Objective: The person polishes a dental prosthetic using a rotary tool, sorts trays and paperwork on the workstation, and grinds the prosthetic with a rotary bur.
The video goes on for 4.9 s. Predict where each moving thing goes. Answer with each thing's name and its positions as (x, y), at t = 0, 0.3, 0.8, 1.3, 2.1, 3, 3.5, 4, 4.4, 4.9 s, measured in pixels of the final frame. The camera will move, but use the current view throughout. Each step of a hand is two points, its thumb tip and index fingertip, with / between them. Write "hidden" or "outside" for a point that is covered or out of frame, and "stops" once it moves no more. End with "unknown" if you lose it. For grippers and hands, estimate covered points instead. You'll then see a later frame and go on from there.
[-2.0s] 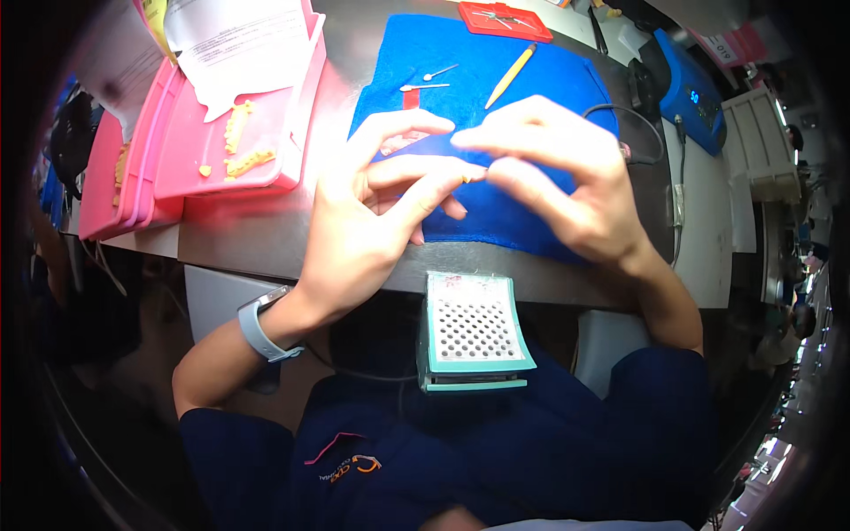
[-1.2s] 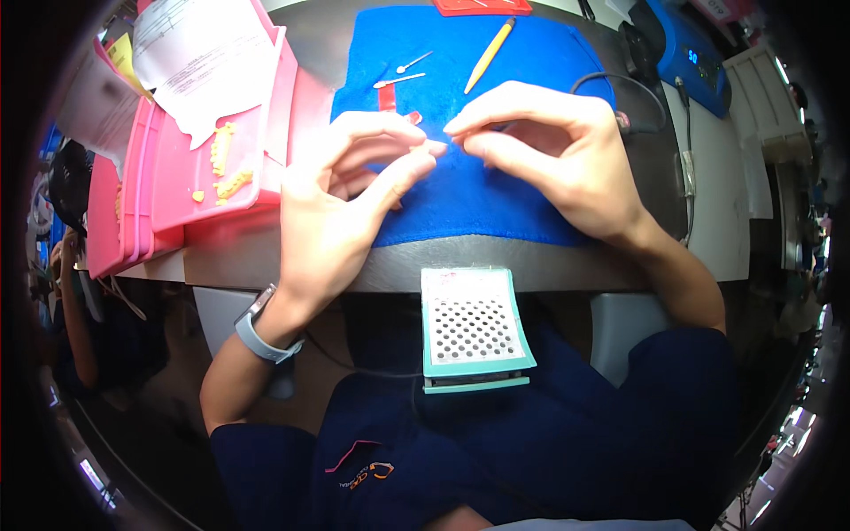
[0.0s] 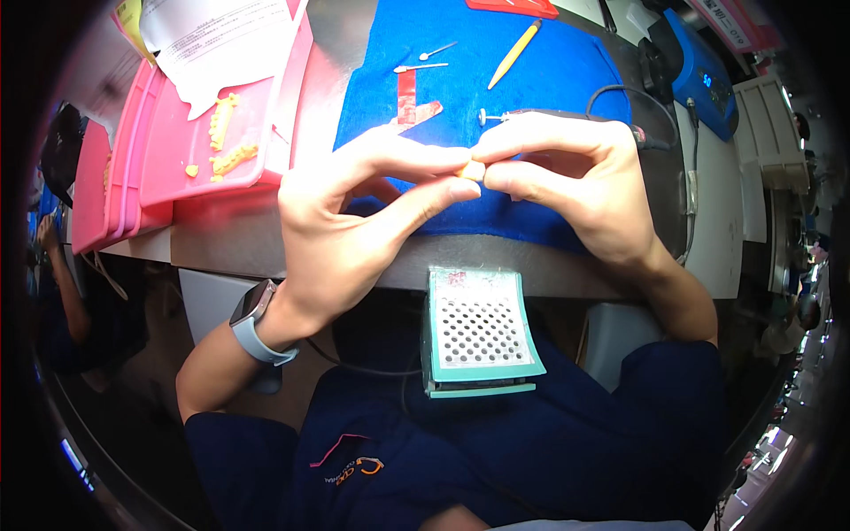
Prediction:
small ivory dental crown: (464, 171) (466, 176) (473, 192) (478, 201) (478, 200) (477, 187) stops
small yellow tooth die: (475, 171) (475, 182) (480, 197) (486, 205) (482, 204) (480, 196) stops
left hand: (448, 193)/(447, 156) (449, 206)/(455, 161) (458, 214)/(463, 175) (466, 218)/(474, 183) (465, 228)/(466, 186) (453, 227)/(455, 194) (444, 208)/(451, 173) (443, 216)/(440, 187) (445, 207)/(442, 175) (438, 208)/(439, 176)
right hand: (491, 184)/(477, 161) (501, 194)/(492, 168) (505, 203)/(498, 190) (508, 207)/(512, 198) (502, 211)/(498, 202) (493, 213)/(477, 171) (501, 195)/(482, 172) (501, 204)/(481, 180) (499, 202)/(478, 164) (497, 203)/(483, 144)

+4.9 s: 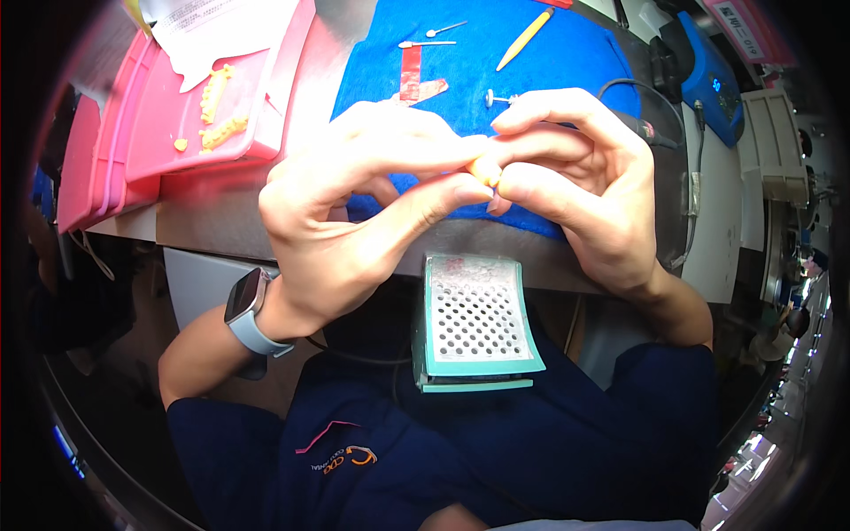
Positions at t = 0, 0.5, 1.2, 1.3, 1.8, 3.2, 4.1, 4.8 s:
grey rotary handpiece with blue polishing wheel: (624, 121) (624, 121) (624, 121) (624, 121) (549, 107) (556, 187) (555, 200) (557, 200)
small ivory dental crown: (481, 167) (479, 159) (473, 148) (458, 130) (475, 163) (489, 194) (492, 200) (495, 206)
small yellow tooth die: (490, 174) (488, 167) (487, 150) (506, 120) hidden (476, 158) stops
left hand: (439, 189)/(444, 154) (454, 188)/(460, 147) (448, 168)/(454, 136) (440, 153)/(441, 122) (458, 180)/(457, 147) (457, 206)/(472, 177) (453, 196)/(468, 186) (450, 200)/(477, 191)
right hand: (504, 187)/(494, 123) (505, 174)/(507, 110) (507, 164)/(491, 138) (522, 128)/(510, 104) (515, 118)/(526, 82) (509, 198)/(541, 165) (519, 202)/(544, 181) (517, 204)/(552, 184)

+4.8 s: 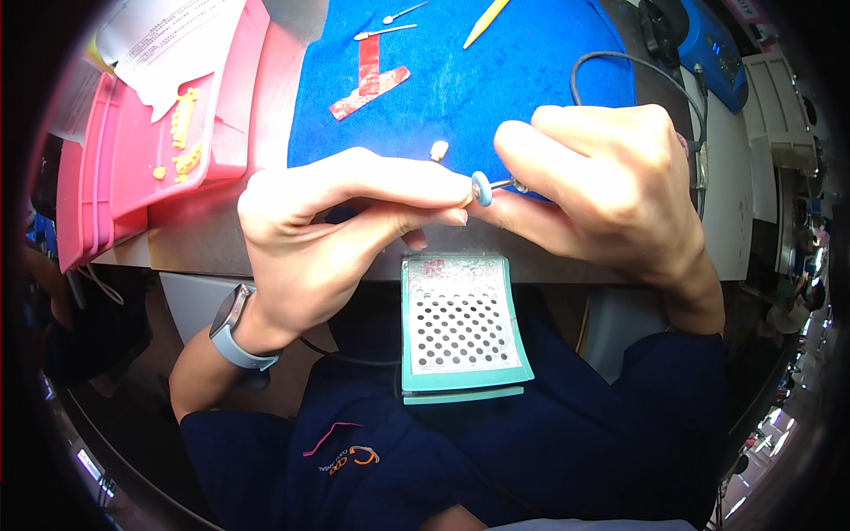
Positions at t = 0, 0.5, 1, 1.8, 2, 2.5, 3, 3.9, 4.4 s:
grey rotary handpiece with blue polishing wheel: (537, 187) (537, 193) (535, 196) (535, 191) (536, 188) (534, 195) (553, 163) (534, 173) (530, 195)
small ivory dental crown: (466, 200) (469, 200) (467, 200) (467, 199) (466, 196) (466, 198) (451, 168) (458, 179) (458, 186)
left hand: (417, 199)/(442, 187) (423, 198)/(439, 192) (419, 197)/(435, 191) (423, 198)/(433, 195) (419, 197)/(429, 194) (419, 197)/(429, 195) (430, 186)/(430, 145) (424, 195)/(432, 167) (430, 189)/(426, 174)
right hand: (497, 194)/(531, 169) (505, 194)/(540, 176) (506, 194)/(541, 179) (501, 188)/(531, 168) (503, 189)/(534, 172) (500, 190)/(533, 174) (497, 166)/(540, 154) (491, 181)/(510, 149) (487, 189)/(510, 173)

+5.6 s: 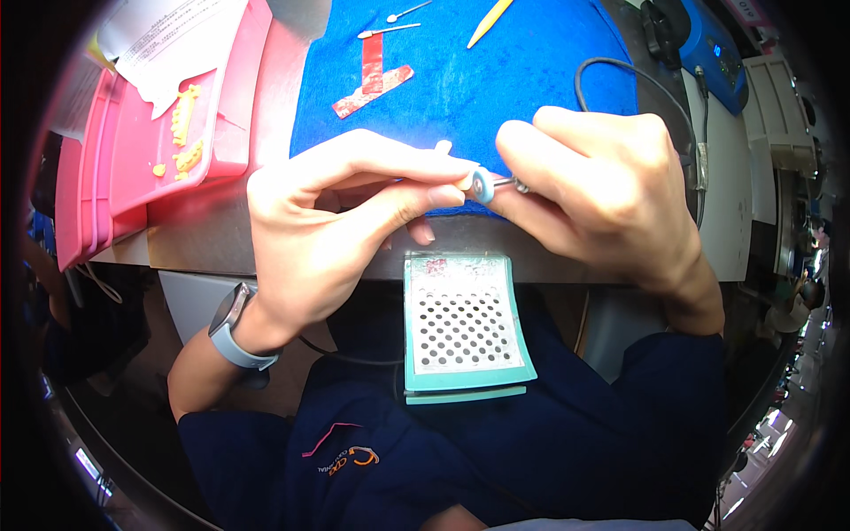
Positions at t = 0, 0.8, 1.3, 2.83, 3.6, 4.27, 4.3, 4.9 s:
grey rotary handpiece with blue polishing wheel: (537, 190) (543, 174) (558, 172) (532, 204) (539, 183) (534, 206) (536, 197) (530, 208)
small ivory dental crown: (465, 185) (460, 178) (454, 169) (464, 190) stops
left hand: (432, 190)/(440, 166) (425, 187)/(432, 163) (433, 188)/(439, 155) (432, 193)/(433, 179) (437, 193)/(439, 176) (433, 193)/(438, 176) (433, 193)/(439, 177) (427, 192)/(431, 183)
right hand: (493, 182)/(533, 171) (496, 176)/(533, 164) (498, 165)/(540, 158) (500, 194)/(521, 175) (504, 185)/(526, 162) (502, 194)/(524, 171) stops

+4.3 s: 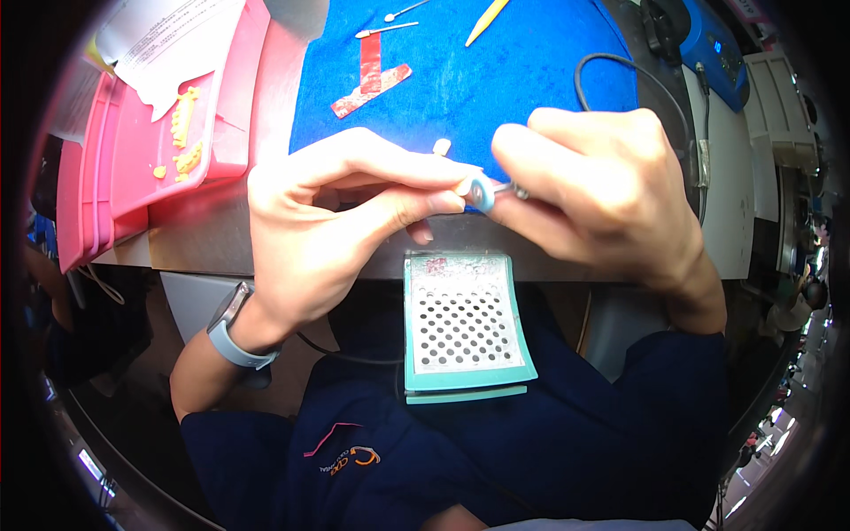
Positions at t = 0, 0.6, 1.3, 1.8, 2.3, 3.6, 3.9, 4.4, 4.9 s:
grey rotary handpiece with blue polishing wheel: (535, 195) (529, 206) (556, 174) (537, 171) (531, 191) (534, 184) (531, 194) (551, 164) (558, 169)
small ivory dental crown: (464, 189) (461, 190) (452, 170) (451, 167) (457, 184) (462, 187) (460, 188) (451, 168) (451, 171)
left hand: (431, 193)/(437, 176) (425, 192)/(429, 182) (427, 185)/(427, 157) (432, 189)/(431, 150) (429, 192)/(422, 175) (433, 193)/(432, 170) (431, 193)/(429, 170) (425, 184)/(424, 161) (426, 188)/(426, 158)
right hand: (502, 192)/(523, 167) (500, 195)/(522, 179) (491, 171)/(533, 163) (498, 173)/(520, 149) (493, 189)/(517, 167) (493, 189)/(520, 163) (492, 189)/(514, 171) (486, 172)/(529, 153) (488, 169)/(534, 159)

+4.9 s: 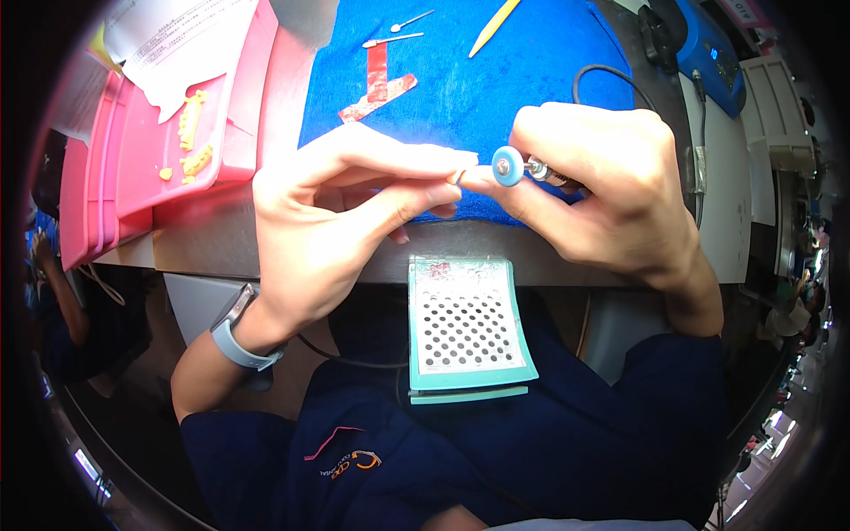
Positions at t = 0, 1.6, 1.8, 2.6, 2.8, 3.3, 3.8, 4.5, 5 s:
grey rotary handpiece with blue polishing wheel: (558, 177) (531, 191) (532, 186) (531, 198) (526, 208) (548, 183) (535, 175) (529, 198) (526, 203)
left hand: (431, 195)/(432, 166) (431, 192)/(426, 192) (428, 192)/(425, 191) (433, 192)/(430, 190) (429, 196)/(445, 182) (428, 190)/(425, 181) (429, 192)/(423, 175) (431, 194)/(426, 187) (426, 194)/(442, 180)
right hand: (490, 177)/(534, 167) (494, 188)/(517, 174) (495, 188)/(516, 173) (499, 194)/(515, 180) (498, 196)/(514, 182) (496, 180)/(524, 168) (495, 179)/(517, 160) (494, 194)/(515, 178) (489, 196)/(511, 181)

